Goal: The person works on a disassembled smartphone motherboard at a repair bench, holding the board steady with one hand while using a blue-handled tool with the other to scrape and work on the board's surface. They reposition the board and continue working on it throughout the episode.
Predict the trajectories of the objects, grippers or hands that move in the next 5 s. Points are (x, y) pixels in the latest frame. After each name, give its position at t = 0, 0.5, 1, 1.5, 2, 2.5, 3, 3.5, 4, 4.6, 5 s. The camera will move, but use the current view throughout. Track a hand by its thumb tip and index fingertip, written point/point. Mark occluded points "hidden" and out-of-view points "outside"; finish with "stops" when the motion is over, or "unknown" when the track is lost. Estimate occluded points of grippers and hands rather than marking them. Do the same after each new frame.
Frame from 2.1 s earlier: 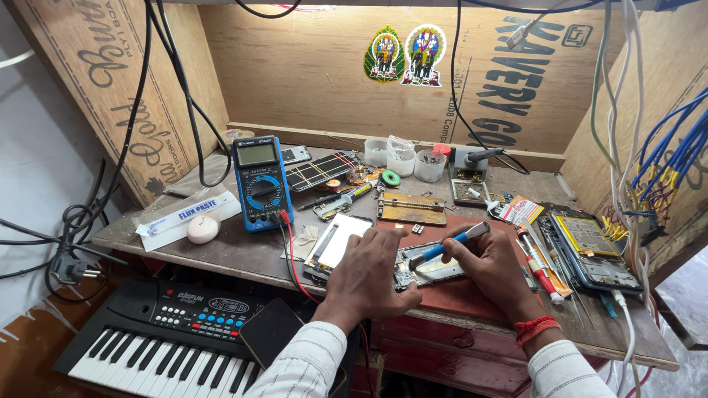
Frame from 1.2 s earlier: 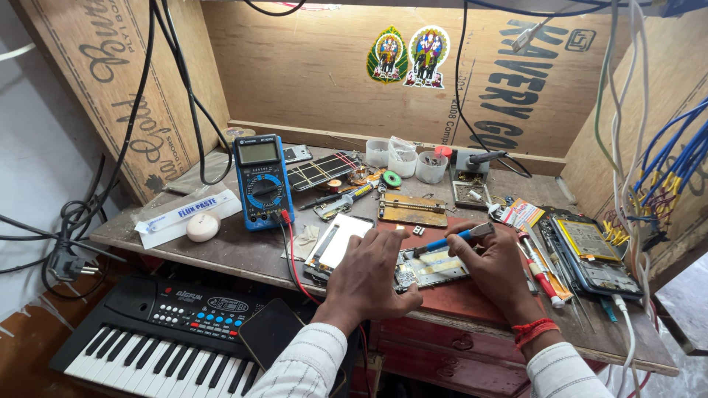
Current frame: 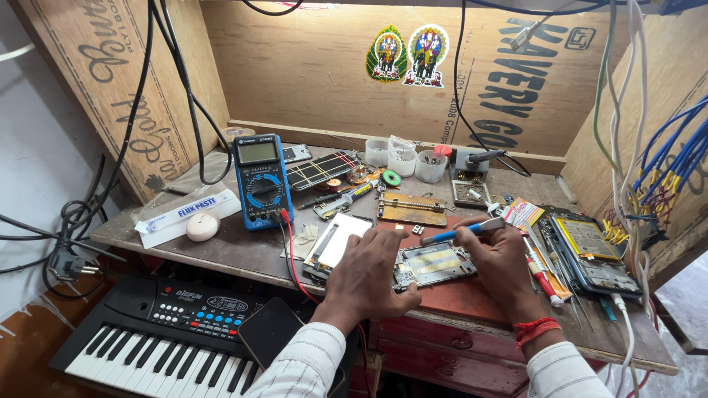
blue-handled brush tool: (461, 232) (462, 238) (460, 240) (466, 237) (483, 231) (489, 233) (498, 235) (493, 234) (492, 240) (457, 239) (453, 243)
right hand: (461, 232)/(457, 231) (462, 235)/(458, 234) (455, 235)/(453, 238) (464, 232)/(464, 238) (478, 224)/(478, 230) (485, 221)/(485, 229) (489, 221)/(492, 234) (487, 222)/(491, 231) (491, 219)/(488, 228) (459, 241)/(452, 238) (451, 237)/(446, 240)

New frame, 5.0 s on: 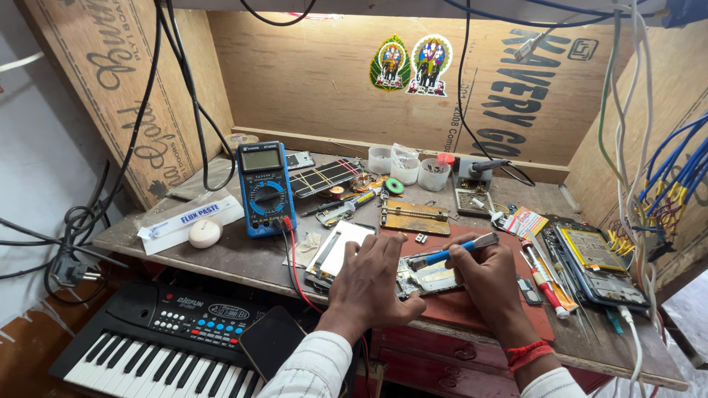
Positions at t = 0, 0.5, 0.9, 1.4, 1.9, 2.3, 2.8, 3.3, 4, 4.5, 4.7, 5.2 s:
blue-handled brush tool: (456, 252) (441, 254) (451, 250) (453, 256) (437, 253) (430, 255) (427, 257) (426, 257) (433, 251) stops
left hand: (414, 303)/(398, 240) (414, 299)/(400, 239) (415, 298)/(402, 238) (416, 304)/(403, 238) (409, 302)/(408, 229) (406, 294)/(397, 222) (411, 293)/(397, 222) (414, 295)/(397, 221) (415, 294)/(398, 223) stops
right hand: (454, 246)/(449, 249) (439, 250)/(439, 252) (449, 244)/(448, 250) (450, 248)/(448, 253) (434, 254)/(428, 248) (428, 260)/(423, 252) (425, 263)/(419, 253) (423, 263)/(417, 254) (431, 256)/(423, 247) stops

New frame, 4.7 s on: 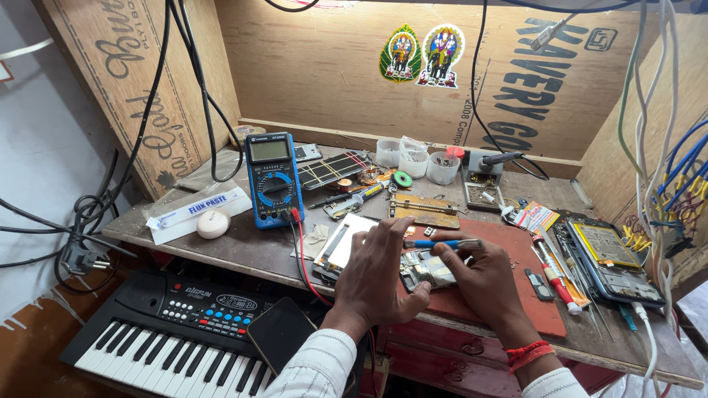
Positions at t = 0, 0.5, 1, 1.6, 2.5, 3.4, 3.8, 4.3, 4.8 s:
blue-handled brush tool: (441, 244) (441, 244) (447, 243) (445, 246) (434, 250) (444, 251) (441, 250) (450, 250) (448, 257)
left hand: (422, 288)/(407, 218) (422, 287)/(408, 220) (421, 290)/(409, 219) (422, 289)/(409, 220) (423, 286)/(409, 221) (392, 268)/(393, 211) stops
right hand: (438, 248)/(432, 246) (438, 248)/(433, 245) (446, 247)/(441, 237) (440, 247)/(437, 236) (432, 257)/(428, 245) (444, 249)/(441, 250) (442, 251)/(436, 249) (449, 247)/(445, 248) (446, 257)/(442, 256)

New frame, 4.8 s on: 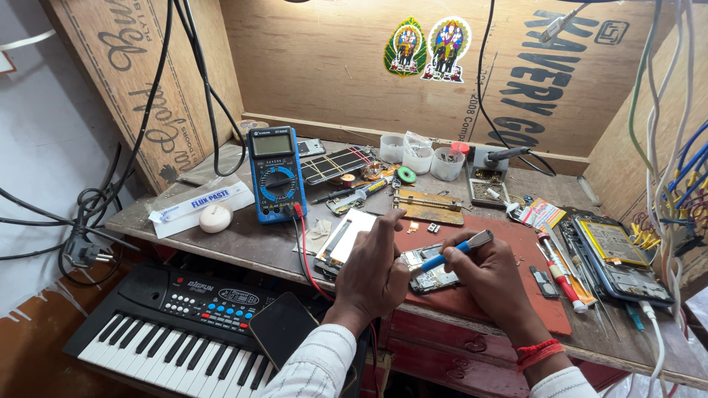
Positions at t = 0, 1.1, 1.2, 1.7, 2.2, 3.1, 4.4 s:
blue-handled brush tool: (451, 254) (471, 255) (465, 254) (469, 255) (463, 254) (464, 254) (485, 253)
left hand: (398, 264)/(400, 210) (415, 258)/(412, 248) (416, 264)/(407, 262) stops
right hand: (450, 253)/(446, 253) (472, 234)/(470, 252) (466, 235)/(465, 253) (469, 234)/(466, 252) (463, 237)/(462, 253) (462, 237)/(460, 253) (485, 233)/(479, 252)

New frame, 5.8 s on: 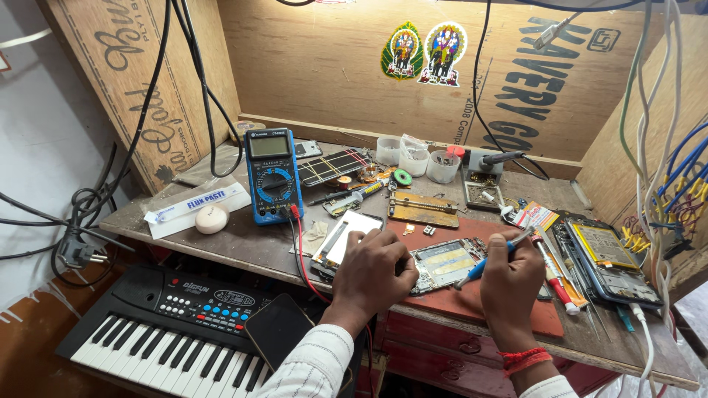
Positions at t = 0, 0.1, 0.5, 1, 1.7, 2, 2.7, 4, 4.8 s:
blue-handled brush tool: (494, 258) (484, 260) (494, 231) (466, 243) (466, 245) (463, 246) (466, 248) (465, 247) (514, 236)
left hand: (412, 261)/(400, 267) (412, 261)/(400, 267) (434, 290)/(406, 265) (429, 287)/(410, 255) (429, 287)/(410, 258) (429, 287)/(409, 258) (430, 287)/(410, 258) (431, 287)/(409, 259) (431, 288)/(410, 246)
right hand: (499, 233)/(492, 245) (485, 237)/(481, 251) (481, 229)/(481, 223) (448, 281)/(448, 234) (447, 282)/(447, 230) (446, 281)/(443, 235) (447, 282)/(446, 234) (449, 281)/(449, 234) (525, 227)/(506, 231)

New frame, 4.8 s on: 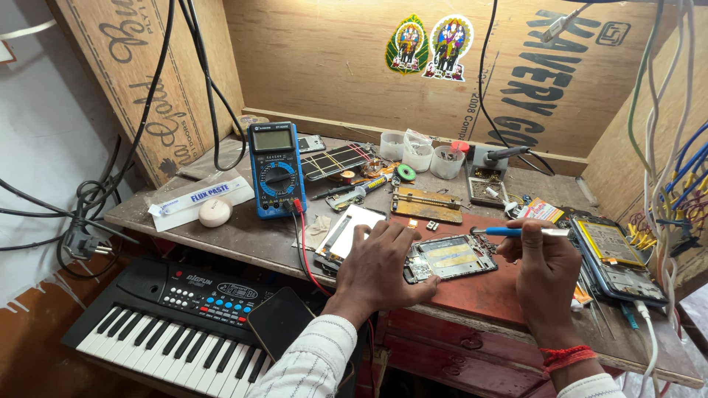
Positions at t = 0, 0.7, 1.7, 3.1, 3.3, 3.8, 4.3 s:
blue-handled brush tool: (518, 232) (507, 244) (485, 240) (493, 230) (484, 224) (461, 240) (473, 236)
left hand: (433, 284)/(412, 242) (433, 284)/(412, 245) (432, 284)/(411, 248) (423, 285)/(421, 217) (414, 271)/(411, 209) (398, 255)/(412, 212) (400, 256)/(413, 219)
right hand: (529, 223)/(510, 228) (497, 233)/(501, 243) (473, 244)/(473, 237) (492, 227)/(486, 227) (480, 224)/(475, 224) (455, 238)/(455, 237) (469, 231)/(469, 233)

